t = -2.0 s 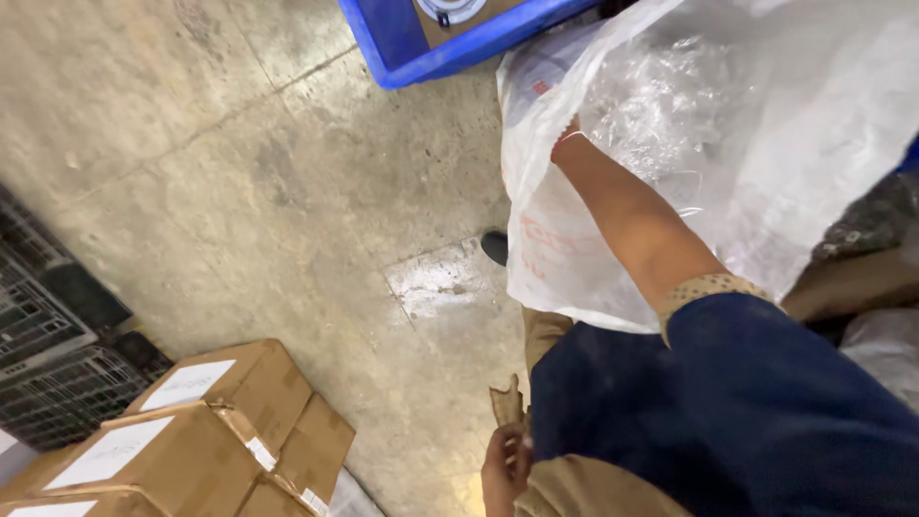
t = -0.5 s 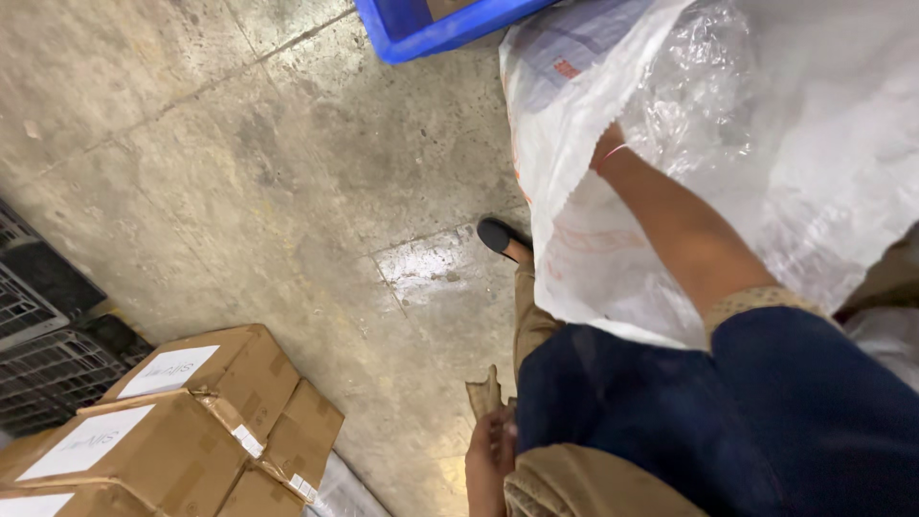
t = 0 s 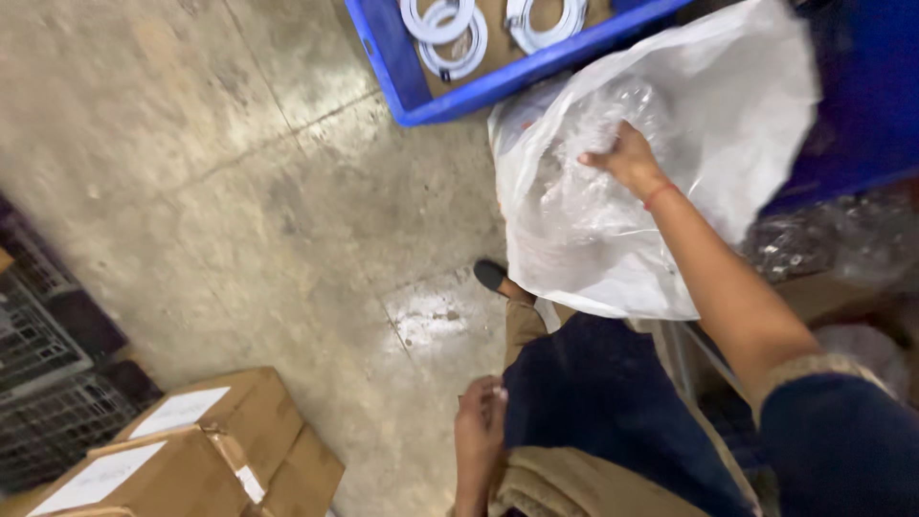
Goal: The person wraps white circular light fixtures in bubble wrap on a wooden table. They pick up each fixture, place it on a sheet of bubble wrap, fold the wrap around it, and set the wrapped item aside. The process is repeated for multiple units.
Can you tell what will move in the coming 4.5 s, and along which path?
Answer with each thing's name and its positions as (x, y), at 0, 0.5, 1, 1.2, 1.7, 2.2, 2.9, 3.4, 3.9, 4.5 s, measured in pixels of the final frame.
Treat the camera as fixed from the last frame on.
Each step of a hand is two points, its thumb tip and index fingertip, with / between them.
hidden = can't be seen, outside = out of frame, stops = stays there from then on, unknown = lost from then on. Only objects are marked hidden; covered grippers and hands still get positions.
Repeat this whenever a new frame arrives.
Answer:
clear plastic wrap pouch: (596, 180) (658, 156) (660, 192) (660, 196) (688, 184) (716, 262) (757, 483) outside outside outside
left hand: (500, 389)/(497, 377) (664, 213)/(615, 133) (568, 106)/(560, 97) (567, 107)/(555, 99) (590, 162)/(581, 113) (601, 153)/(549, 109) (782, 435)/(808, 420) outside outside outside
right hand: (578, 158)/(590, 120) (639, 163)/(648, 133) (735, 159)/(723, 148) (742, 166)/(736, 159) (772, 198)/(798, 186) (786, 310)/(802, 310) outside outside outside outside

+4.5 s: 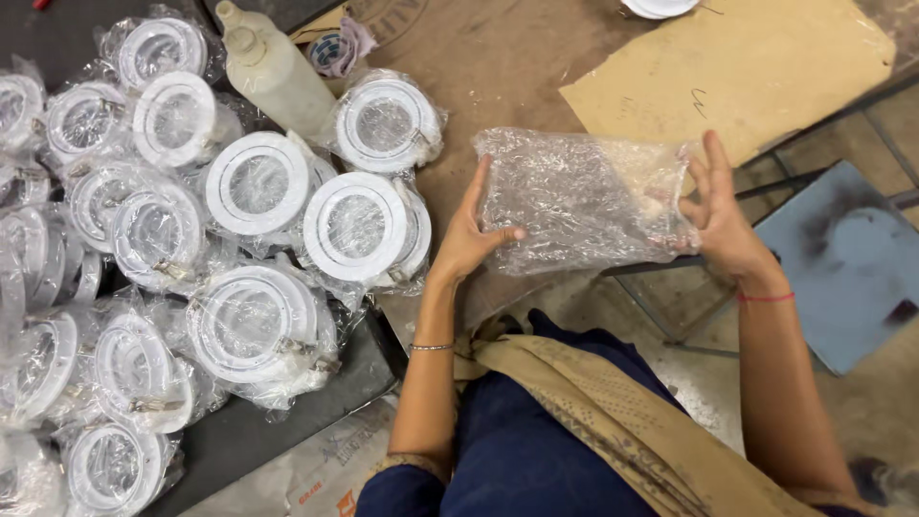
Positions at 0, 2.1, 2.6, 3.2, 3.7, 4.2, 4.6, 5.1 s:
clear plastic wrap pouch: (586, 201) (463, 124) (489, 141) (581, 149) (586, 138) (563, 133) stops
white ring light fixture: hidden (614, 112) (612, 151) (563, 167) (556, 126) (530, 148) stops
left hand: (526, 237)/(485, 159) (487, 141)/(477, 129) (527, 137)/(515, 132) (630, 132)/(628, 123) (647, 203)/(588, 129) (631, 198)/(591, 141) (635, 191)/(637, 157) (577, 126)/(547, 67)
right hand: (662, 239)/(715, 130) (649, 54)/(621, 73) (629, 98)/(605, 109) (577, 146)/(563, 137) (576, 112)/(564, 109) (559, 116)/(543, 115) (539, 104)/(522, 108) (657, 146)/(653, 81)

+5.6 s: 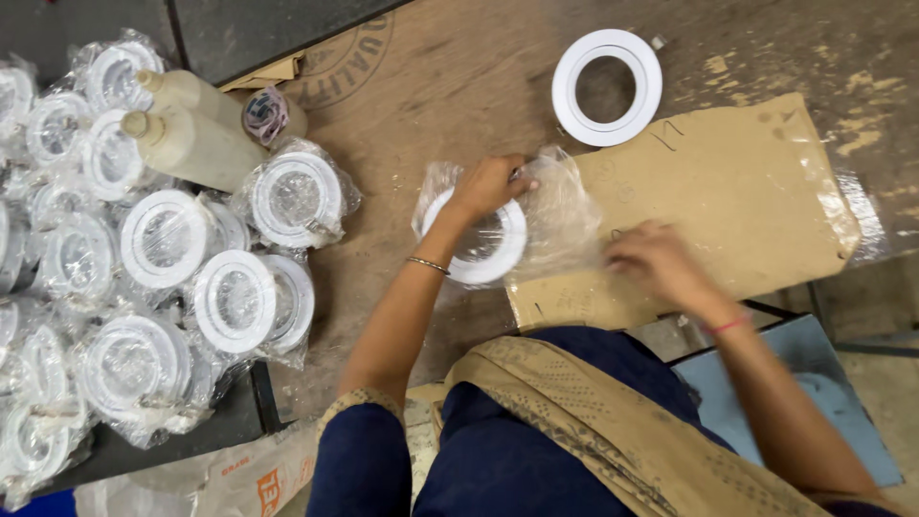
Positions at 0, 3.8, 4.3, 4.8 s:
clear plastic wrap pouch: (514, 220) (496, 233) (498, 220) (496, 231)
right hand: (614, 269)/(607, 258) (507, 271)/(511, 264) (503, 250)/(490, 234) (500, 270)/(496, 259)

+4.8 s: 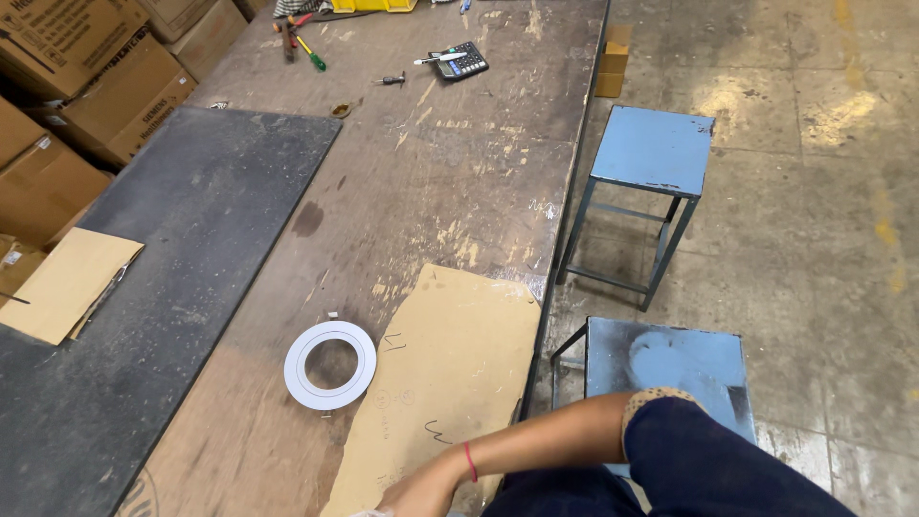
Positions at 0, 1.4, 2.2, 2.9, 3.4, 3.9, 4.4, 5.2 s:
clear plastic wrap pouch: (370, 513) outside outside outside outside outside outside hidden
left hand: (387, 490)/(352, 479) outside outside outside outside outside outside outside

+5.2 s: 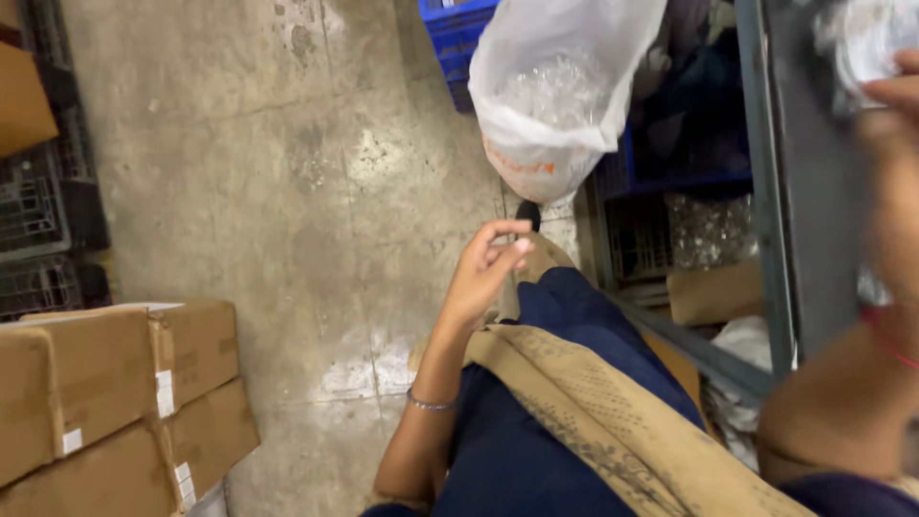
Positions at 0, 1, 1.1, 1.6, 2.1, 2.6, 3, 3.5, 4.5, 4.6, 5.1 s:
clear plastic wrap pouch: hidden hidden hidden hidden hidden hidden (566, 125) (604, 72) (723, 67) (717, 86) (706, 266)
crumpled clear plastic wrap: hidden hidden hidden hidden hidden hidden hidden (551, 98) (558, 51) (561, 2) (636, 68)
left hand: (519, 244)/(522, 228) (471, 202)/(472, 198) (465, 197)/(466, 195) (470, 185)/(472, 184) (468, 151)/(471, 149) (459, 196)/(461, 192) (464, 174)/(467, 171) (559, 96)/(525, 60) outside/(572, 6) outside (651, 78)/(660, 89)
right hand: (847, 151)/(846, 128) (525, 130)/(529, 121) (552, 103)/(568, 89) (498, 157)/(494, 152) (608, 104)/(603, 109) (522, 134)/(523, 120) (569, 125)/(573, 111) (626, 102)/(624, 92) (798, 66)/(794, 73) (791, 89)/(785, 93) (760, 294)/(751, 292)

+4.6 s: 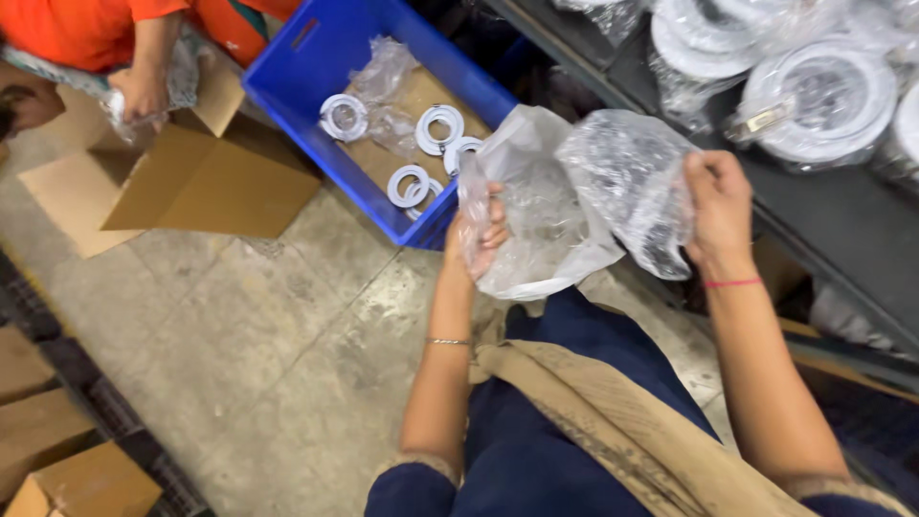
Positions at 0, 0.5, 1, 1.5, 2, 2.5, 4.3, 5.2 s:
clear plastic wrap pouch: (632, 187) (738, 315) (860, 427) outside (869, 411) (726, 307) (558, 425) (546, 497)
crumpled clear plastic wrap: (477, 208) (562, 207) (539, 217) hidden hidden hidden hidden hidden
left hand: (479, 196)/(497, 189) (578, 207)/(591, 209) (519, 207)/(510, 194) outside (850, 354)/(845, 359) (655, 265)/(653, 265) (505, 438)/(510, 438) (524, 497)/(528, 497)
right hand: (688, 161)/(687, 164) (802, 316)/(794, 316) outside outside outside/(917, 458) (765, 364)/(822, 298) (542, 257)/(533, 246) (536, 283)/(531, 270)

